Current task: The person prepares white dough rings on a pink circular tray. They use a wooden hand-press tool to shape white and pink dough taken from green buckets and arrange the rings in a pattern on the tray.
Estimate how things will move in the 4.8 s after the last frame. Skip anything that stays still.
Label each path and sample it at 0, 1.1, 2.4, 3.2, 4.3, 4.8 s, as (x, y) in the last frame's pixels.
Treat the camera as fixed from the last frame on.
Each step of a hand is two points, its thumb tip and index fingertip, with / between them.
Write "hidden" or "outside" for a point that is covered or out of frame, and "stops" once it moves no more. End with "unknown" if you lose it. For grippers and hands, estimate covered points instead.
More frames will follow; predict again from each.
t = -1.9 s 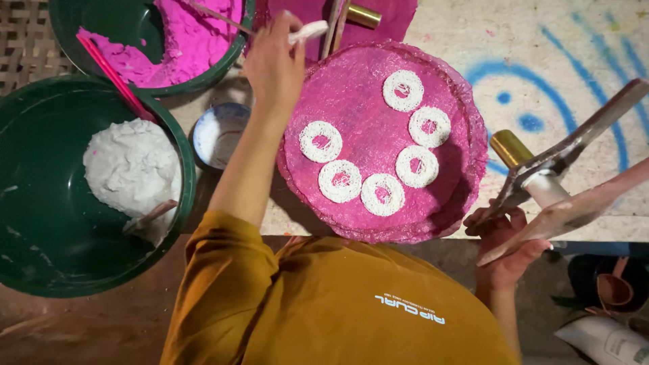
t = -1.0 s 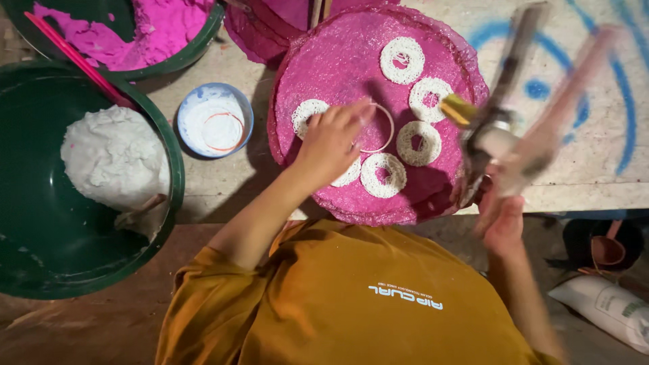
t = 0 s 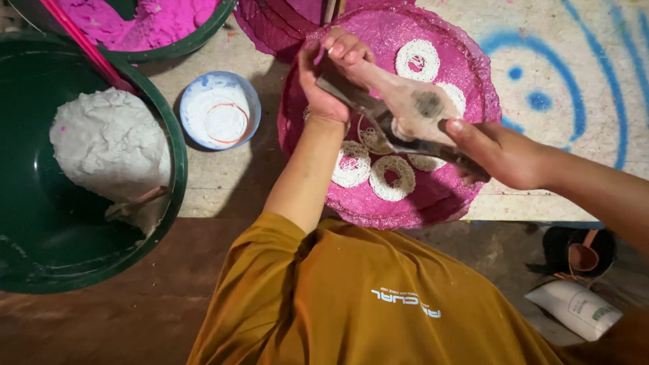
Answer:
wooden press with brass nozzle (white dough): (408, 114) (536, 103) (547, 142) (466, 124) (378, 79) (397, 76)
round pink mesh tray: (389, 117) (389, 117) (400, 132) (405, 129) stops
left hand: (307, 42)/(326, 51) (405, 113)/(402, 72) (307, 109)/(296, 94) (381, 125)/(347, 61) (283, 8)/(307, 31) (306, 19)/(328, 39)
right hand: (450, 121)/(455, 162) (607, 135)/(545, 158) (607, 200)/(515, 169) (511, 149)/(462, 159) (411, 93)/(420, 104) (429, 88)/(442, 102)

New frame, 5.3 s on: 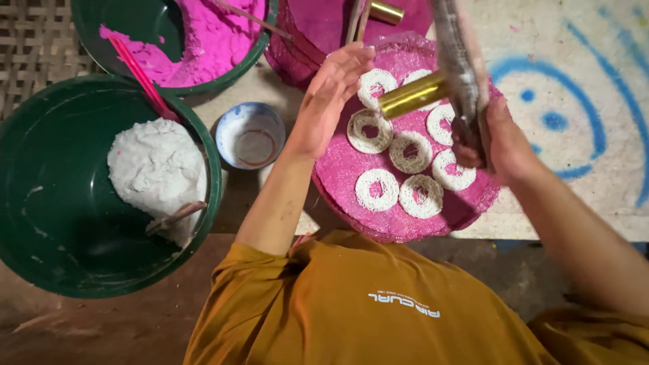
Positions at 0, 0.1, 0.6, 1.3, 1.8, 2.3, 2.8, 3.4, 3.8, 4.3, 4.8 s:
wooden press with brass nozzle (white dough): (458, 86) (467, 94) (467, 122) (410, 280) (357, 207) (411, 186) (406, 194) (305, 202) (237, 209) (56, 234) (13, 259)
left hand: (334, 82)/(359, 50) (326, 86)/(361, 50) (332, 145)/(378, 102) (424, 281)/(441, 271) (298, 231)/(317, 224) (399, 226)/(403, 216) (388, 234)/(397, 223) (296, 243)/(300, 229) (232, 248)/(239, 236) (93, 258)/(106, 239) (60, 275)/(65, 257)
right hand: (506, 95)/(463, 129) (514, 109)/(462, 157) (491, 154)/(455, 207) (483, 289)/(469, 226) (527, 244)/(533, 212) (506, 197)/(535, 183) (484, 227)/(497, 239) (347, 241)/(340, 217) (271, 209)/(252, 209) (267, 79)/(259, 81) (262, 76)/(262, 87)

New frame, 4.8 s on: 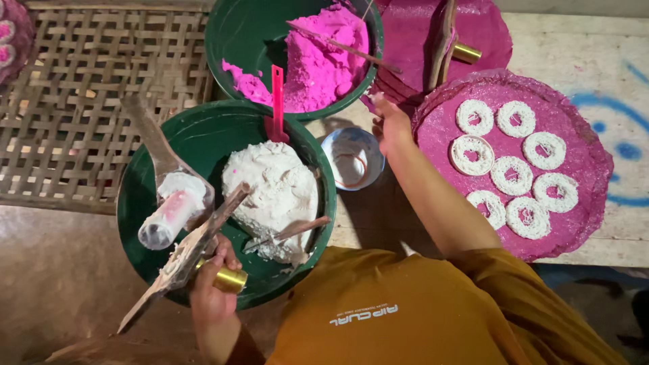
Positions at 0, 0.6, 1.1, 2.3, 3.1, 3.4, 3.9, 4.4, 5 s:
wooden press with brass nozzle (white dough): (182, 238) (193, 230) (218, 216) (276, 203) (255, 198) (293, 179) (200, 232) (236, 193) (212, 181)
wooden spatula with white dough: (294, 230) (294, 230) (294, 230) (294, 230) (294, 230) (294, 230) (284, 229) (210, 176) (229, 172)
white dough ring: (472, 155) (472, 155) (472, 155) (481, 148) (470, 118) (302, 184) (199, 244) (242, 202) hidden
left hand: (217, 258)/(217, 242) (226, 251)/(223, 233) (252, 240)/(253, 221) (308, 223)/(306, 208) (286, 213)/(274, 203) (267, 188)/(272, 163) (222, 224)/(176, 219) (259, 198)/(222, 182) (232, 190)/(192, 169)
right hand: (380, 96)/(377, 105) (415, 109)/(414, 90) (409, 134)/(413, 95) (480, 155)/(477, 154) (480, 123)/(475, 110) (364, 189)/(324, 174) (322, 217)/(306, 211) (300, 201)/(277, 183) (318, 193)/(286, 174)

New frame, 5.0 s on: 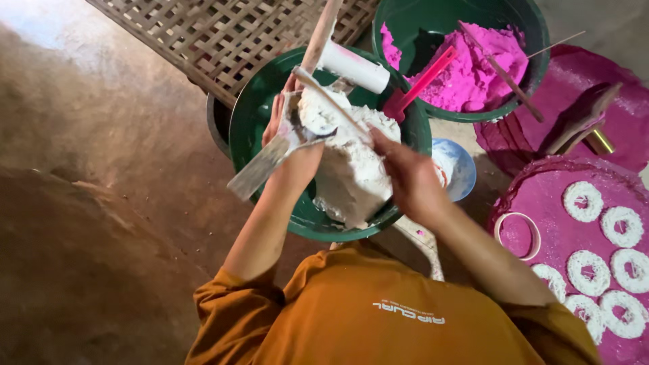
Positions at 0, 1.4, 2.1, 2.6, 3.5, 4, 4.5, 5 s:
wooden press with brass nozzle (white dough): (309, 106) (313, 144) (290, 108) (287, 98) (526, 247) (619, 234) outside outside
pale plastic ring mold: (517, 236) (517, 236) (517, 236) (517, 236) (517, 236) (543, 227) (564, 219) (555, 215)
wooden spatula with white dough: (335, 103) (353, 151) (325, 123) (321, 136) (328, 177) stops
left hand: (318, 124)/(302, 86) (319, 156)/(318, 120) (304, 120)/(287, 89) (298, 117)/(283, 87) (510, 265)/(532, 236) (555, 234)/(579, 205) (554, 204)/(553, 198) (600, 192)/(584, 181)
right hand: (389, 170)/(375, 136) (433, 169)/(419, 155) (364, 157)/(352, 130) (361, 168)/(356, 151) (605, 316)/outside outside/(615, 271) outside outside

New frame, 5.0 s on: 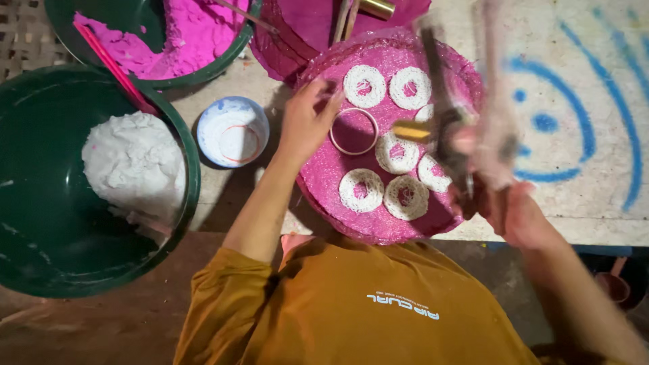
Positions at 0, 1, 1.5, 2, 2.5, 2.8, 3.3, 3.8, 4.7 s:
wooden press with brass nozzle (white dough): (461, 127) (344, 91) (329, 93) (367, 90) (391, 80) (474, 119) (540, 159) (500, 162) (301, 145)
pale plastic ring mold: (354, 131) (354, 131) (354, 131) (354, 131) (354, 132) (357, 133) (361, 131) (322, 161) (325, 158)
left hand: (347, 96)/(340, 89) (280, 45)/(295, 50) (256, 38)/(277, 47) (290, 51)/(319, 53) (332, 150)/(344, 129) (332, 146)/(343, 114) (361, 160)/(350, 94) (321, 190)/(307, 126) (218, 76)/(252, 91)
right hand: (529, 173)/(459, 169) (407, 101)/(428, 133) (389, 102)/(403, 135) (424, 101)/(424, 118) (443, 113)/(416, 116) (514, 167)/(462, 150) (560, 217)/(512, 174) (544, 220)/(486, 189) (370, 123)/(392, 161)

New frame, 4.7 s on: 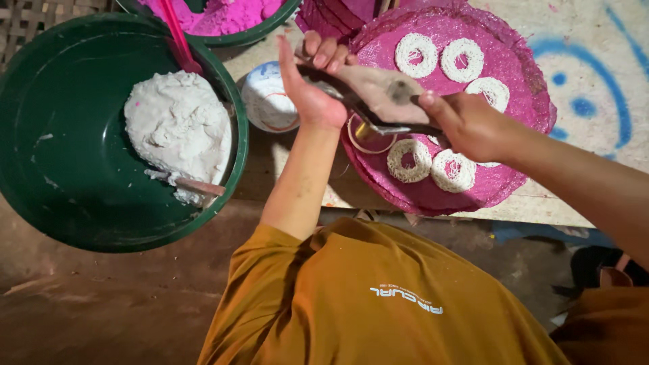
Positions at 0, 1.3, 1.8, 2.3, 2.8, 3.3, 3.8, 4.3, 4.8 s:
wooden press with brass nozzle (white dough): (380, 99) (511, 90) (588, 138) (570, 147) (571, 150) (571, 150) (571, 150) (571, 150) hidden
wooden press with brass nozzle (pink dough): (387, 5) (387, 5) (387, 5) (387, 5) outside outside (213, 224) (219, 336) (163, 154)
pale plastic ring mold: (371, 132) (375, 134) (378, 134) (311, 188) (316, 188) (305, 198) stops
left hand: (278, 38)/(309, 56) (382, 156)/(353, 92) (376, 159)/(355, 102) (318, 211)/(299, 160) (321, 211)/(307, 176) (225, 265)/(234, 225) (320, 217)/(311, 197) (229, 302)/(259, 272) (178, 208)/(210, 192)
right hand: (424, 96)/(440, 139) (557, 121)/(512, 150) (598, 183)/(536, 184) (548, 172)/(570, 185) outside outside (327, 237)/(316, 177) (284, 357)/(309, 298) (257, 42)/(196, 28)

